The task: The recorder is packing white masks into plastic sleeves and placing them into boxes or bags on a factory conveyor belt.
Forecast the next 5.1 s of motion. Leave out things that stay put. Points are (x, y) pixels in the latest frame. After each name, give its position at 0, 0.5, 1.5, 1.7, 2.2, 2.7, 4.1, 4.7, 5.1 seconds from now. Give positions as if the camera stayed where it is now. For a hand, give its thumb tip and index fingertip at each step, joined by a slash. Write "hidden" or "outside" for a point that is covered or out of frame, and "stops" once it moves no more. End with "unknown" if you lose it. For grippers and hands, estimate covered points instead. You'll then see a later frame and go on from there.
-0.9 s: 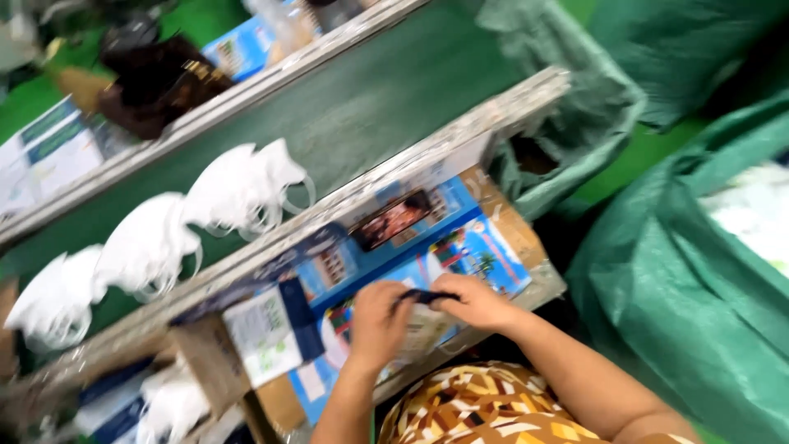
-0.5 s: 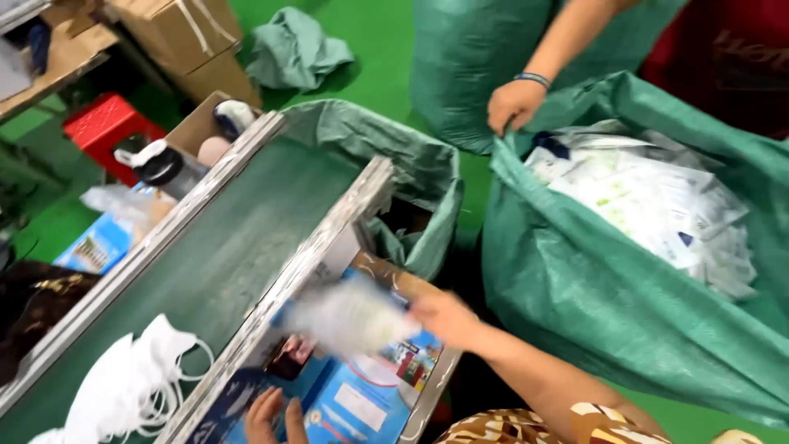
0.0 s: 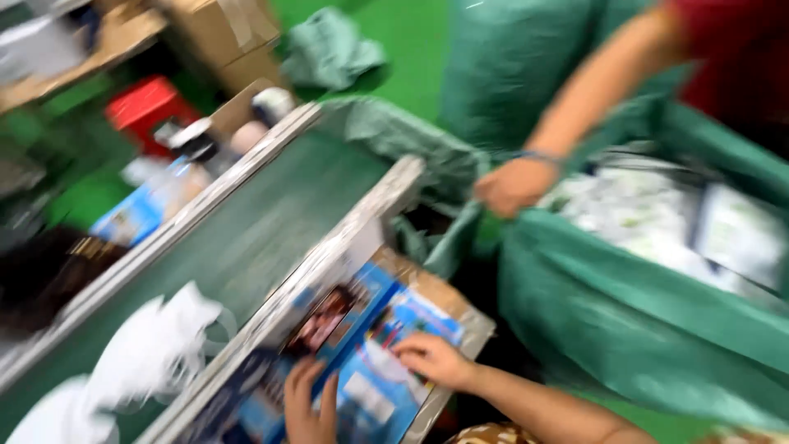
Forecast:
stack of white masks: (154, 348) (182, 336) (374, 374) (367, 377) (455, 382) outside hidden hidden hidden
printed plastic mask sleeve: outside outside outside outside outside outside outside (359, 436) (361, 429)
left hand: (332, 377)/(320, 364) (232, 333)/(182, 322) (384, 406)/(366, 362) (379, 401)/(358, 355) outside outside (361, 422)/(355, 420) (374, 424)/(365, 416) (331, 414)/(328, 406)
right hand: (411, 352)/(403, 344) (400, 409)/(396, 402) (396, 402)/(382, 351) (394, 396)/(378, 365) (422, 395)/(400, 394) outside (393, 423)/(384, 420) (388, 417)/(383, 414) (410, 403)/(408, 400)

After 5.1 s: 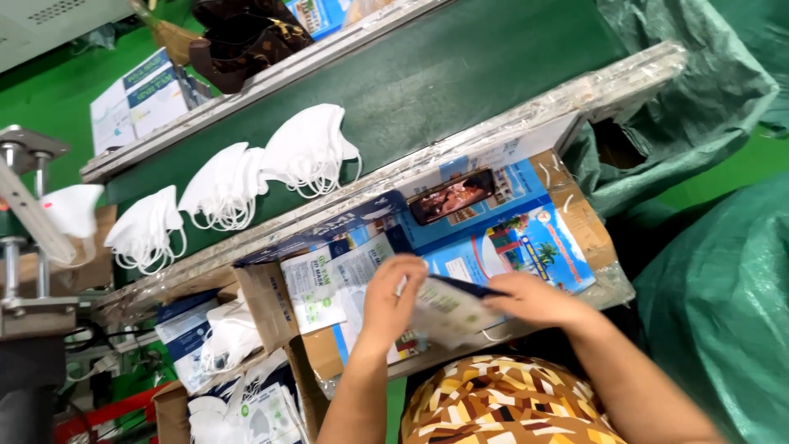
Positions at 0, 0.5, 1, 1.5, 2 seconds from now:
stack of white masks: (307, 148) (308, 134) (455, 246) (476, 269) (480, 270)
left hand: (420, 276)/(420, 268) (354, 156)/(313, 125) (427, 262)/(423, 232) (461, 291)/(464, 240) (462, 291)/(465, 244)
right hand: (489, 302)/(488, 297) (675, 225)/(690, 207) (477, 263)/(474, 216) (484, 284)/(479, 253) (480, 299)/(497, 237)

